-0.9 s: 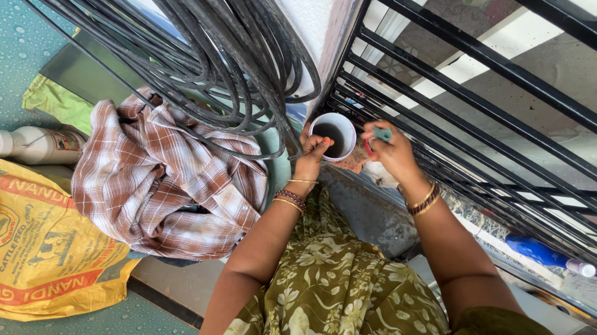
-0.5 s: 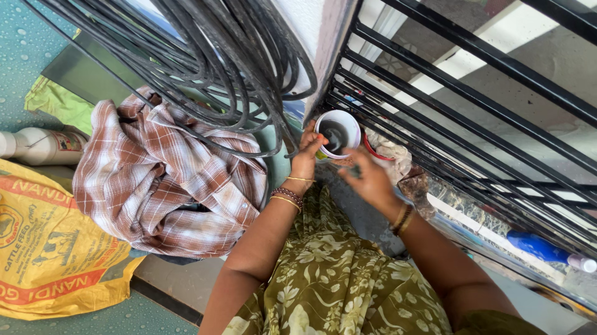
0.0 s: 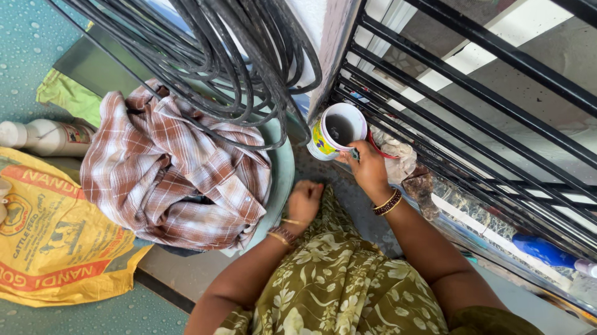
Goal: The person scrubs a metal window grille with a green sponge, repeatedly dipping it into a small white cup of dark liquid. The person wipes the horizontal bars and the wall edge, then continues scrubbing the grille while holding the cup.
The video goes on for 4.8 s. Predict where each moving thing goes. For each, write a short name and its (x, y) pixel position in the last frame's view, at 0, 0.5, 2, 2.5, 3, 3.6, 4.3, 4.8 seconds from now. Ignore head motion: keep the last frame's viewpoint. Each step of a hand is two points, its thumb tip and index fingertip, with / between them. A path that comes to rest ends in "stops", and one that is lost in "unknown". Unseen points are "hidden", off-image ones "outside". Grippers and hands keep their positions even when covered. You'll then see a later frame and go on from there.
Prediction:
small white cup with yellow label: (338, 131) (339, 134) (355, 150) (359, 157) (363, 150) (371, 152) (367, 159) (381, 158)
green sponge: (354, 154) (354, 157) (378, 177) (382, 183) (384, 177) (392, 183) (389, 189) (409, 195)
left hand: (317, 185)/(313, 189) (296, 153)/(295, 144) (311, 175)/(316, 171) (302, 156)/(299, 132) (301, 187)/(287, 176) (278, 139)/(337, 138) (321, 173)/(327, 136) (284, 136)/(331, 120)
right hand: (344, 153)/(351, 145) (342, 155)/(351, 148) (361, 175)/(370, 165) (365, 181)/(374, 170) (368, 175)/(376, 164) (375, 178)/(384, 167) (372, 185)/(381, 172) (387, 189)/(397, 176)

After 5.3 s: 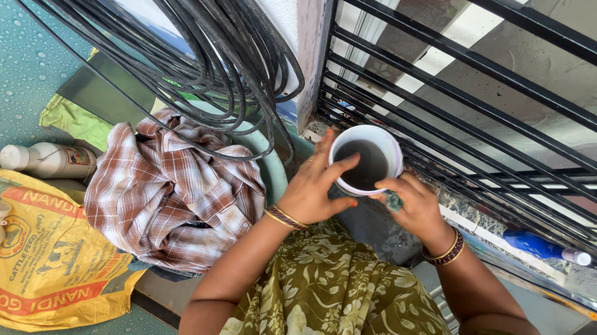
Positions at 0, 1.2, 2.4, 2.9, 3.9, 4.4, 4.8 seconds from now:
small white cup with yellow label: (366, 161) (335, 148) (334, 140) (330, 144) (333, 147) stops
green sponge: (393, 200) (336, 136) hidden (348, 145) hidden hidden hidden
left hand: (350, 199)/(345, 162) (334, 167)/(328, 159) (332, 169)/(323, 149) (327, 164)/(321, 159) (330, 171)/(320, 160) stops
right hand: (378, 196)/(380, 183) (329, 138)/(329, 132) (323, 143)/(329, 144) (349, 148)/(349, 133) (363, 56)/(372, 46) (554, 160)/(561, 159) (462, 77)/(473, 71)

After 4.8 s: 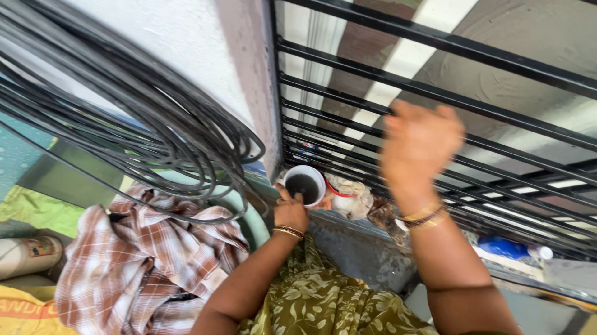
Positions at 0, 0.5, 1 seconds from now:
right hand: (387, 112)/(396, 105) (332, 106)/(332, 85) (365, 81)/(376, 62)

